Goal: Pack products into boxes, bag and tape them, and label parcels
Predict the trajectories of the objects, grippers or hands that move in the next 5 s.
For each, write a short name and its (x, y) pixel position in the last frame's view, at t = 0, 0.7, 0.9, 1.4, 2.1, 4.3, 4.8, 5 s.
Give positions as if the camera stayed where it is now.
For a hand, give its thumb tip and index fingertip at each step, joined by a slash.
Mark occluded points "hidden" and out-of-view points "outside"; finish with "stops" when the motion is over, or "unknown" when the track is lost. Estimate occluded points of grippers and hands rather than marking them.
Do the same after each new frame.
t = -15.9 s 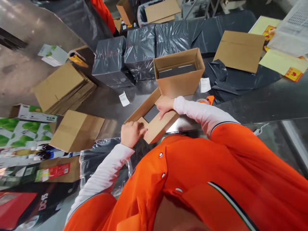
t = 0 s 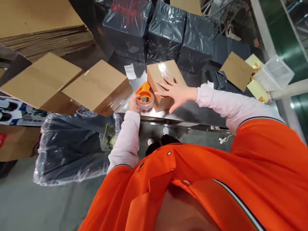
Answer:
brown cardboard box: (166, 83) (158, 83) (159, 83) (154, 82) (151, 83) (142, 93) stops
orange tape dispenser: (144, 98) (168, 123) (169, 120) (158, 118) (153, 117) (189, 84) stops
strip of white shipping labels: (210, 85) (210, 85) (210, 85) (210, 85) (210, 85) hidden (206, 88) (203, 93)
left hand: (141, 93)/(143, 89) (168, 130)/(162, 119) (170, 127)/(162, 115) (161, 124)/(151, 113) (151, 118)/(149, 110) (193, 91)/(195, 87) (202, 90)/(203, 90) (200, 95)/(201, 95)
right hand: (160, 107)/(149, 88) (140, 91)/(144, 74) (139, 91)/(144, 74) (138, 97)/(140, 80) (131, 97)/(127, 80) unknown

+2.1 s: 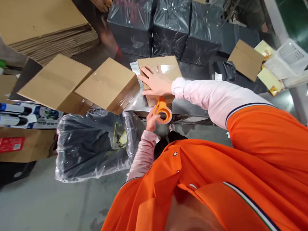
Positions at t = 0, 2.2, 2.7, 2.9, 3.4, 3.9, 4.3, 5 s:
brown cardboard box: (160, 78) (151, 89) stops
orange tape dispenser: (163, 112) (198, 77) stops
strip of white shipping labels: (218, 77) hidden (222, 76) (217, 84) (210, 87) (219, 83) (237, 93) (304, 111)
thin rubber band: hidden hidden hidden hidden hidden hidden (201, 102) (269, 103)
left hand: (162, 113)/(158, 105) (202, 84)/(203, 80) (212, 82)/(212, 82) (210, 88)/(211, 87) (181, 89)/(179, 89) (197, 77)/(194, 76) (205, 97)/(201, 98) (270, 104)/(267, 104)

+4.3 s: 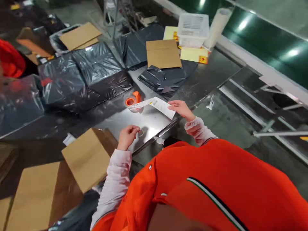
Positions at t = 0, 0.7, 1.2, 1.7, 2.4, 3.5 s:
strip of white shipping labels: (159, 106) (224, 73) (234, 61) (199, 73) (161, 172) (101, 210)
thin rubber band: (141, 133) (199, 83) hidden hidden hidden hidden
left hand: (139, 127)/(138, 128) (199, 85)/(199, 84) (220, 39)/(217, 29) (210, 85)/(206, 84) (154, 173)/(158, 180) (93, 228)/(104, 221)
right hand: (166, 107)/(167, 104) (228, 77)/(225, 83) (241, 62)/(236, 71) (215, 75)/(208, 74) (148, 173)/(150, 170) (108, 183)/(95, 180)

